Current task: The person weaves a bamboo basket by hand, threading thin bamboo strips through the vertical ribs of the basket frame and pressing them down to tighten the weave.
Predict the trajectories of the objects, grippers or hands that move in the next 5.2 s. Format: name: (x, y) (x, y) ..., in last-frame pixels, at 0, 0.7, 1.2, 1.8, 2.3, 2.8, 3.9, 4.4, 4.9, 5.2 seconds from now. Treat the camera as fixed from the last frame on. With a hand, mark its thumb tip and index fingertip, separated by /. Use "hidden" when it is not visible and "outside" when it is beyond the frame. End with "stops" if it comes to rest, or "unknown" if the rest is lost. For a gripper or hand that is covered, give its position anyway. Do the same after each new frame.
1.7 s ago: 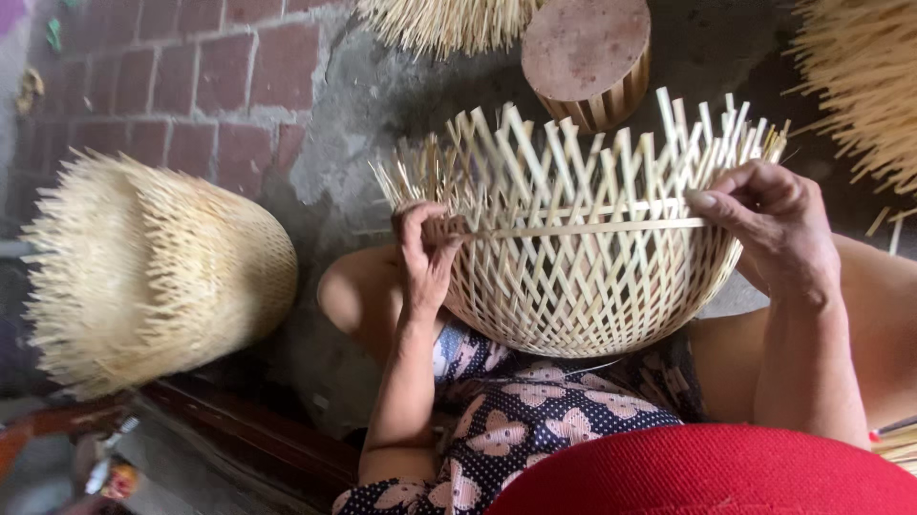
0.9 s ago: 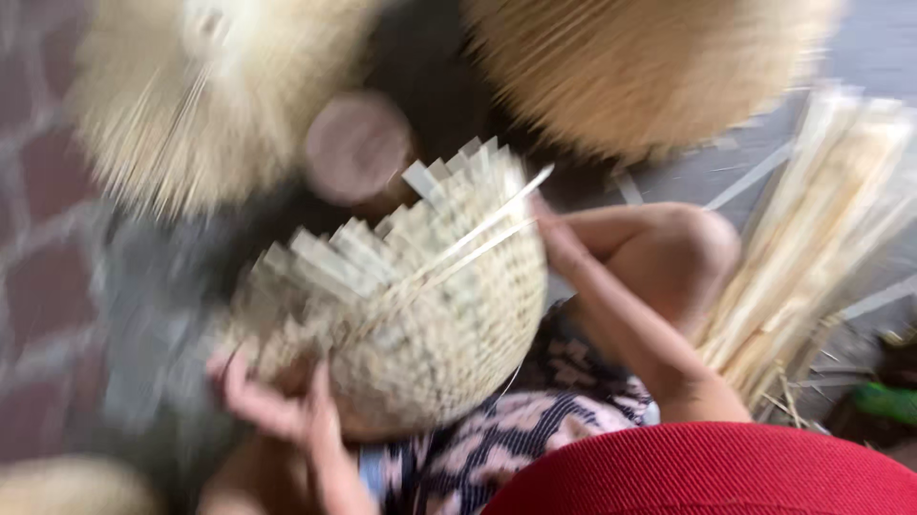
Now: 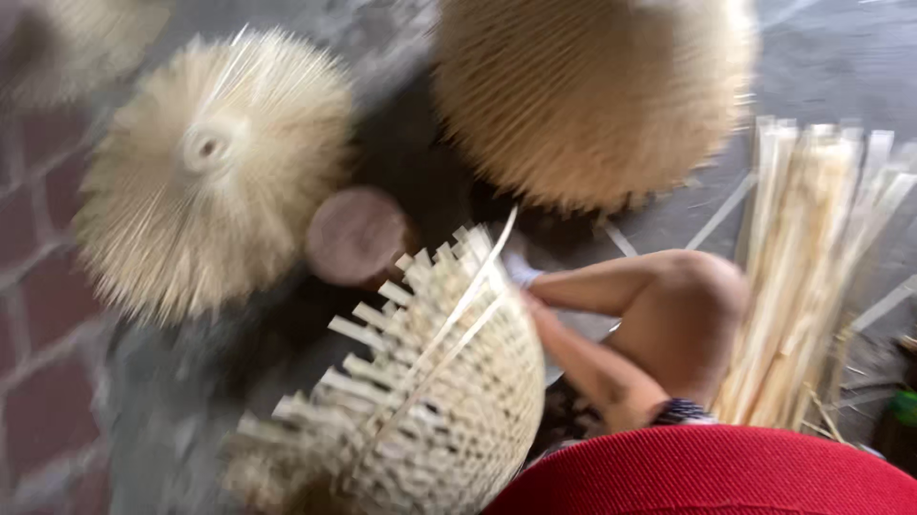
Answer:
unfinished woven bamboo basket: (415, 401) (469, 361) (475, 361) (468, 367) (415, 288) (441, 305) (388, 191) (395, 205) (377, 201) (381, 201)
long thin bamboo weaving strip: (466, 300) (518, 274) (523, 262) (561, 271) (524, 194) (498, 169) hidden hidden hidden hidden
left hand: (351, 360)/(308, 336) (313, 436)/(287, 416) (349, 432)/(314, 427) (324, 441)/(287, 418) (258, 366)/(248, 334) (297, 378)/(277, 351) (226, 203)/(253, 202) (216, 212)/(246, 217) (193, 241)/(207, 209) (217, 234)/(229, 216)
right hand: (577, 230)/(562, 233) (560, 236)/(551, 236) (601, 219)/(585, 216) (593, 259)/(591, 237) (548, 220)/(555, 195) (552, 235)/(516, 230) (480, 60)/(461, 101) (497, 94)/(498, 93) (517, 100)/(525, 90) (506, 113)/(502, 92)

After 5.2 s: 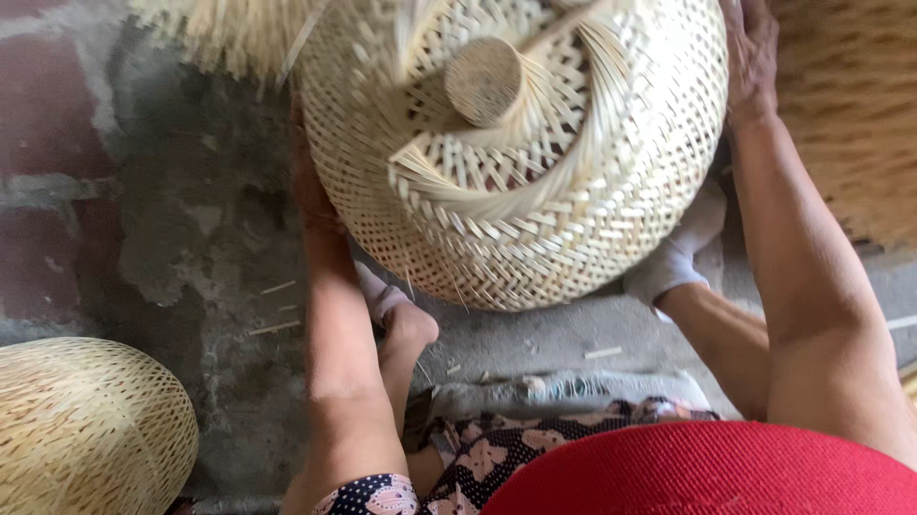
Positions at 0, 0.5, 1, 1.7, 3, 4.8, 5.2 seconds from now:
unfinished woven bamboo basket: (513, 114) (515, 144) (503, 139) (509, 142) (507, 158) (520, 200) (516, 181)
left hand: (316, 108)/(329, 90) (290, 113)/(310, 88) (279, 70)/(299, 58) outside outside (319, 181)/(328, 189) (338, 192)/(349, 185)
right hand: (710, 27)/outside (676, 36)/outside (663, 21)/outside (659, 33)/(645, 9) (648, 18)/outside (684, 152)/(684, 128) (639, 102)/(640, 82)

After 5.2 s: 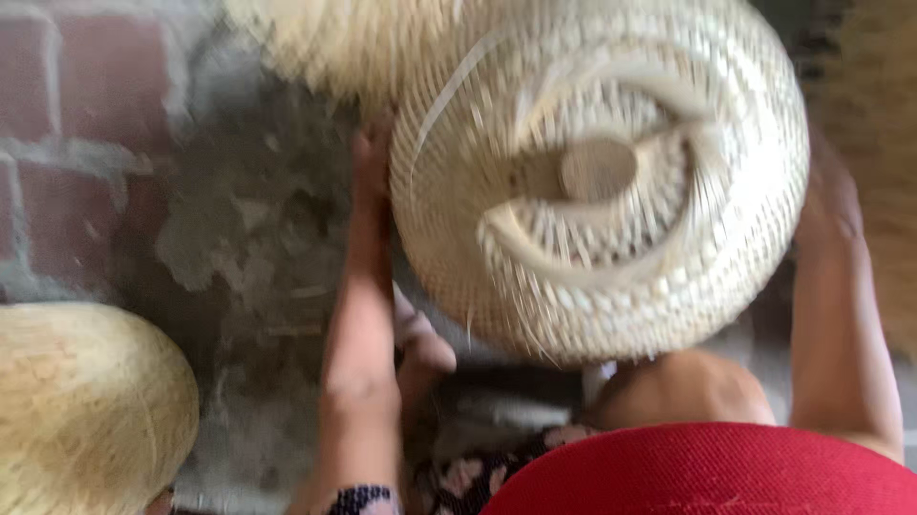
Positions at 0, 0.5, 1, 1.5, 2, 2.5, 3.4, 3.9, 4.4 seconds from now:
unfinished woven bamboo basket: (595, 172) (601, 184) (592, 200) (579, 201) (572, 189) (580, 174) (569, 197) stops
left hand: (385, 120)/(395, 114) (387, 138)/(405, 120) (382, 97)/(398, 75) (412, 18)/(417, 1) outside outside outside outside (361, 72)/(372, 82)
right hand: (777, 130)/(778, 104) (772, 112)/(762, 101) (780, 116)/(769, 100) (756, 103)/(752, 83) (732, 111)/(735, 66) (753, 66)/(747, 33) (740, 25)/(737, 30) (719, 82)/(715, 34) (814, 70)/(758, 78)

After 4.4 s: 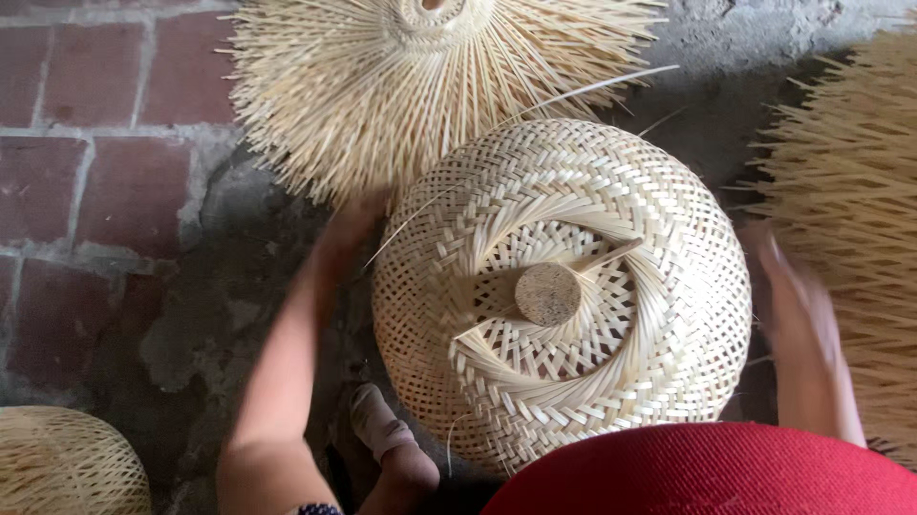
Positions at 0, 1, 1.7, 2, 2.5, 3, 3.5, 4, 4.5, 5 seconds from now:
unfinished woven bamboo basket: (562, 296) (565, 266) (576, 368) (555, 393) (553, 441) (543, 500) (532, 502) (522, 512) (525, 511) (516, 511)
long thin bamboo weaving strip: (602, 84) outside outside (790, 325) (681, 379) (621, 479) (613, 472) (642, 498) outside outside
left hand: (386, 192)/(394, 197) (284, 236)/(327, 208) (267, 389)/(275, 325) (321, 437)/(305, 374) (370, 481)/(341, 453) (412, 478)/(365, 471) (499, 509)/(428, 492) (497, 504)/(476, 497) (491, 498)/(474, 497) (488, 494)/(472, 492)
right hand: (743, 199)/(706, 201) (734, 276)/(694, 268) (724, 306)/(683, 292) (669, 309)/(638, 299) (679, 347)/(654, 335) (793, 514)/(810, 509) (627, 503)/(664, 482) (691, 508)/(711, 505) (579, 486)/(572, 460) (541, 503)/(543, 472)

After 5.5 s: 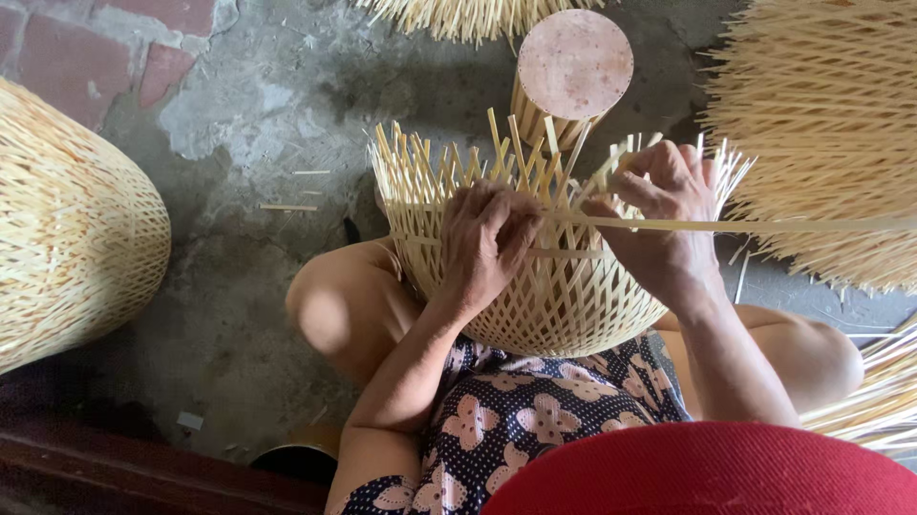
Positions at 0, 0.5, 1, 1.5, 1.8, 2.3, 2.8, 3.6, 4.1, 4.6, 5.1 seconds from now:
long thin bamboo weaving strip: (716, 226) (718, 224) (688, 239) (692, 286) (701, 315) (612, 329) (707, 111) (699, 196) (659, 206) (676, 209) (672, 207)
left hand: (539, 218)/(529, 207) (546, 221)/(528, 207) (543, 219)/(529, 208) (533, 209)/(527, 198) (536, 210)/(527, 194) (540, 205)/(533, 198) (547, 203)/(540, 187) (537, 195)/(526, 195) (545, 179)/(526, 181) (575, 189)/(552, 178) (569, 177)/(552, 158)
right hand: (593, 210)/(609, 192) (568, 212)/(578, 176) (559, 212)/(577, 182) (564, 195)/(587, 188) (561, 184)/(577, 192) (551, 202)/(558, 184) (561, 216)/(574, 211) (639, 194)/(649, 188) (634, 203)/(638, 195) (620, 210)/(631, 210) (613, 210)/(631, 222)

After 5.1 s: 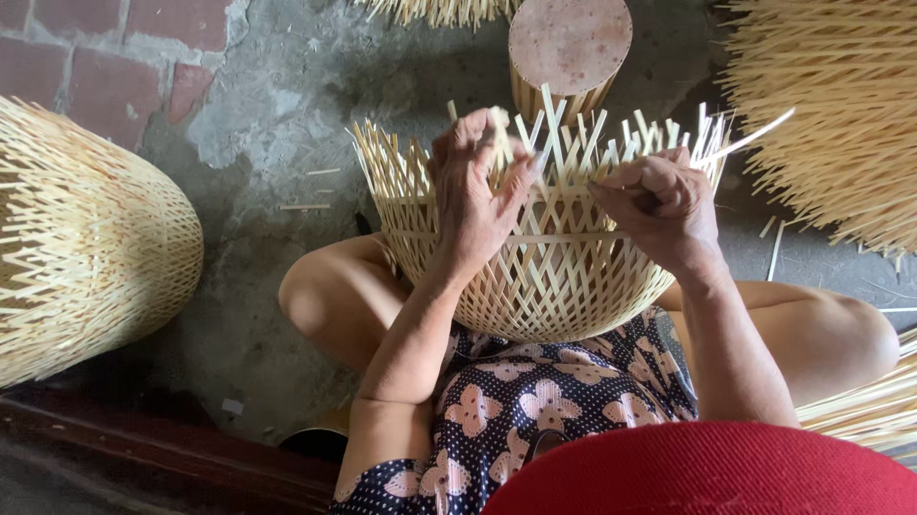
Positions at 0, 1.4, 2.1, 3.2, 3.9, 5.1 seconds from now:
unfinished woven bamboo basket: (542, 232) (519, 230) (514, 225) (528, 226) (526, 229) (531, 241)
long thin bamboo weaving strip: (652, 179) (614, 181) (611, 182) (621, 179) (627, 180) (684, 192)
left hand: (542, 158)/(522, 141) (482, 166)/(473, 147) (498, 159)/(475, 145) (525, 166)/(505, 129) (545, 170)/(536, 151) (546, 233)/(527, 192)
right hand: (594, 187)/(612, 198) (610, 187)/(625, 196) (605, 184)/(621, 197) (593, 185)/(609, 197) (587, 187)/(606, 197) (675, 222)/(677, 223)

